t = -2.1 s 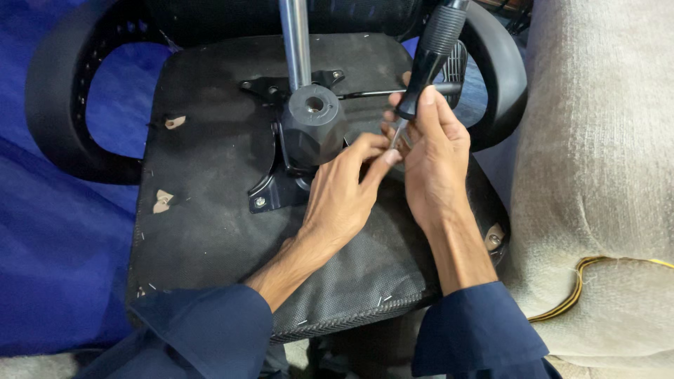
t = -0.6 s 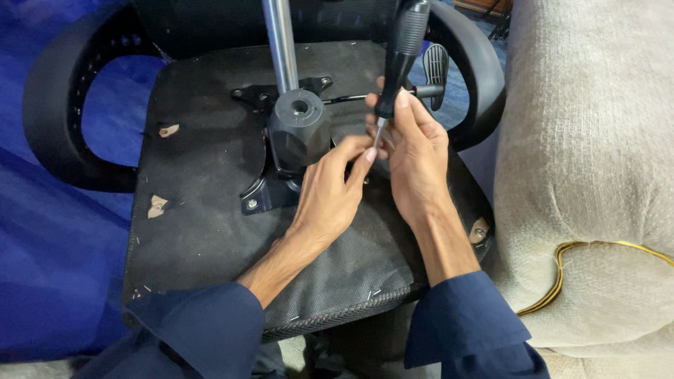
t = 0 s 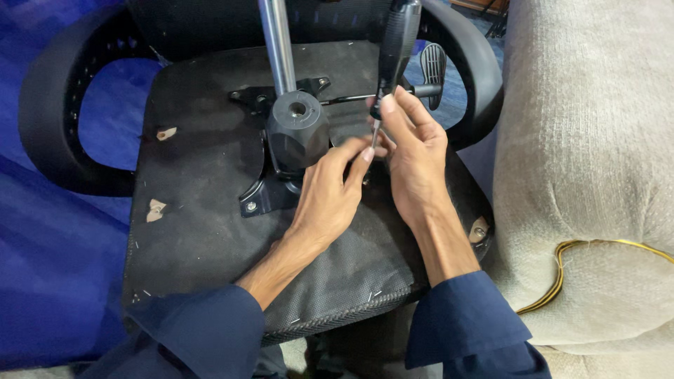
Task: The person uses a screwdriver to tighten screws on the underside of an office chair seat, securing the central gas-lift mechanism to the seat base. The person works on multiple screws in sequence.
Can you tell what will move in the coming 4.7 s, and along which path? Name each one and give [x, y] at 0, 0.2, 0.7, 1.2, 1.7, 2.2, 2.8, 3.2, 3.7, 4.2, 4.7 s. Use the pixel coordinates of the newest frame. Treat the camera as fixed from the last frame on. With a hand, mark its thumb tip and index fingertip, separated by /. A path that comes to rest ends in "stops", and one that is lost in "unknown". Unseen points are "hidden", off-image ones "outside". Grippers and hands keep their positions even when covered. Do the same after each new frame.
black-handled screwdriver: [385, 88] [392, 89] [389, 87] [386, 88] [392, 88] [396, 86] [392, 89] [397, 89] [399, 91] [400, 90] [394, 89]
right hand: [389, 99]/[382, 88] [384, 103]/[386, 88] [380, 101]/[380, 84] [382, 104]/[382, 91] [382, 100]/[380, 86] [393, 98]/[383, 88] [415, 100]/[381, 89] [405, 99]/[389, 91] [413, 101]/[386, 88] [416, 99]/[384, 90] [410, 103]/[385, 90]

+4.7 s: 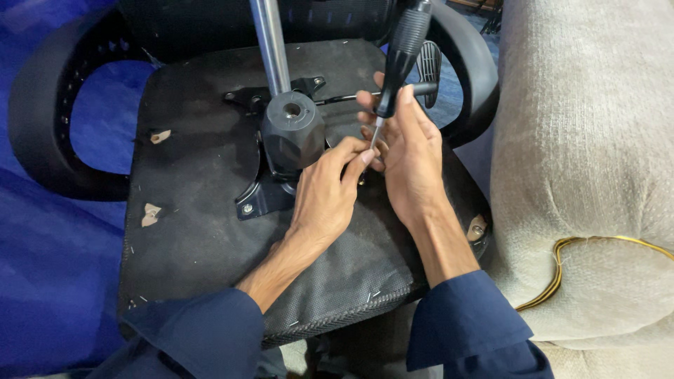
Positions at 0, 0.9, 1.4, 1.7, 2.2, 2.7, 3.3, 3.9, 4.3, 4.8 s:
right hand: [407, 101]/[381, 88] [389, 103]/[385, 85] [392, 100]/[385, 91] [394, 100]/[387, 86] [393, 102]/[390, 85] [390, 100]/[385, 81] [379, 96]/[388, 85] [373, 97]/[373, 72] [379, 96]/[374, 68] [374, 99]/[369, 76]

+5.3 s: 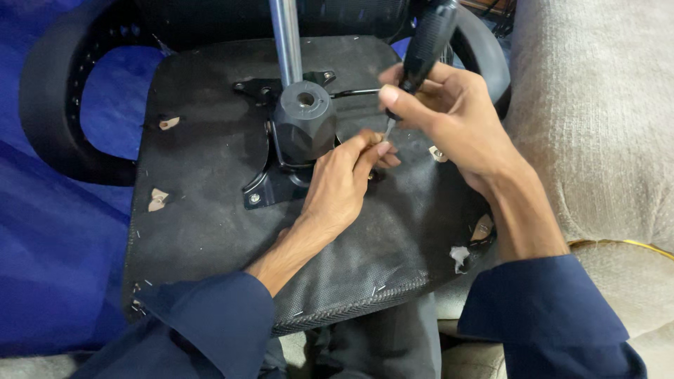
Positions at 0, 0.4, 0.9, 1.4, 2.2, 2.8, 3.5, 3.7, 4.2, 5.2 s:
black-handled screwdriver: [409, 81] [409, 83] [402, 83] [412, 83] [406, 80] [414, 79] [428, 92] [423, 82] [419, 85] [414, 89]
right hand: [383, 97]/[381, 82] [380, 117]/[388, 94] [383, 107]/[388, 88] [385, 107]/[392, 81] [402, 96]/[395, 62] [408, 91]/[403, 65] [395, 102]/[406, 87] [413, 100]/[410, 71] [451, 75]/[407, 70] [436, 92]/[402, 83]

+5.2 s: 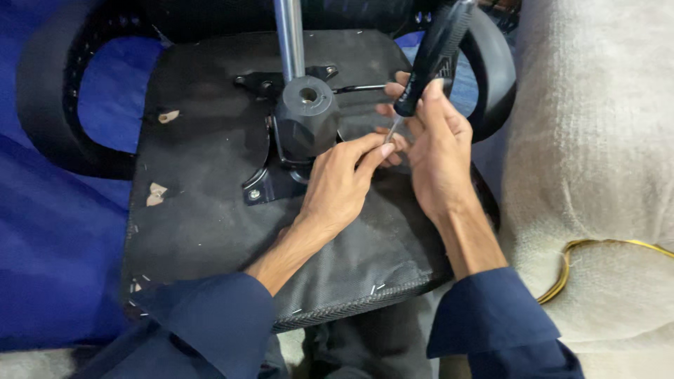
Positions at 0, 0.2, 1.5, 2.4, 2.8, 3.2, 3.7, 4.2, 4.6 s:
black-handled screwdriver: [415, 87] [412, 84] [403, 83] [414, 87] [408, 88] [408, 88] [404, 85] [382, 80] [384, 83]
left hand: [390, 146]/[397, 141] [388, 145]/[393, 143] [385, 146]/[384, 143] [380, 148]/[384, 148] [386, 144]/[393, 144] [382, 144]/[382, 145] [380, 143]/[381, 143] [381, 137]/[376, 132] [375, 137]/[381, 136]
right hand: [437, 91]/[403, 81] [421, 94]/[401, 80] [403, 99]/[397, 79] [431, 89]/[396, 77] [418, 95]/[397, 80] [400, 97]/[401, 80] [397, 101]/[397, 75] [391, 89]/[380, 69] [401, 75]/[372, 64]

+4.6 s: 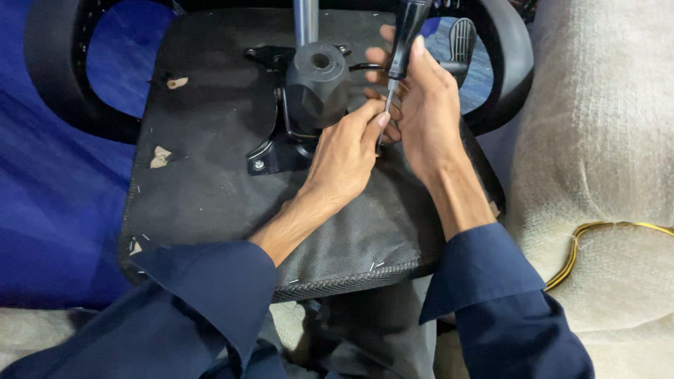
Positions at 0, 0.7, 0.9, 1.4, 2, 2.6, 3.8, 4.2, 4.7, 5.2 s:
left hand: [388, 113]/[393, 114] [395, 116]/[388, 105] [390, 118]/[391, 115] [388, 113]/[387, 111] [388, 109]/[388, 109] [386, 112]/[392, 108] [397, 115]/[386, 97] [383, 121]/[386, 116] [384, 119]/[384, 114] [384, 114]/[389, 118]
right hand: [420, 43]/[388, 34] [404, 48]/[391, 43] [430, 43]/[396, 39] [397, 56]/[392, 43] [421, 48]/[391, 37] [425, 43]/[389, 37] [408, 47]/[395, 36] [424, 48]/[395, 37] [420, 45]/[397, 34] [416, 48]/[393, 40]

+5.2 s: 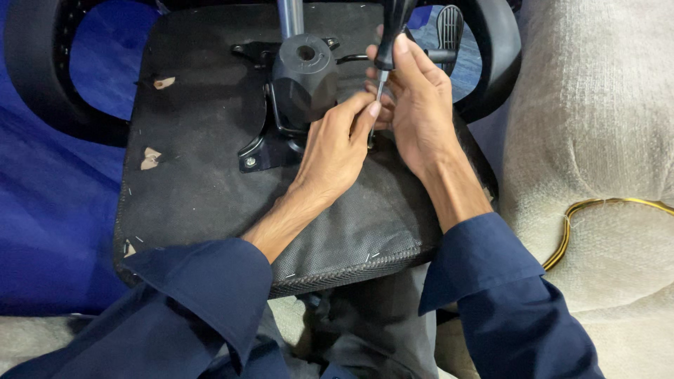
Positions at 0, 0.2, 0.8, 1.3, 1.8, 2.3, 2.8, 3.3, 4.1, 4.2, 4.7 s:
left hand: [374, 110]/[379, 114] [379, 105]/[379, 105] [373, 115]/[374, 117] [374, 111]/[379, 108] [375, 110]/[376, 109] [372, 114]/[376, 110] [379, 107]/[385, 107] [382, 111]/[378, 97] [379, 112]/[387, 105] [378, 112]/[386, 107] [378, 115]/[382, 114]
right hand: [403, 43]/[380, 36] [390, 50]/[384, 34] [408, 42]/[378, 37] [411, 39]/[375, 40] [431, 35]/[378, 37] [401, 48]/[376, 37] [403, 46]/[380, 31] [408, 45]/[383, 34] [407, 45]/[382, 33] [412, 36]/[374, 37] [425, 36]/[382, 36]

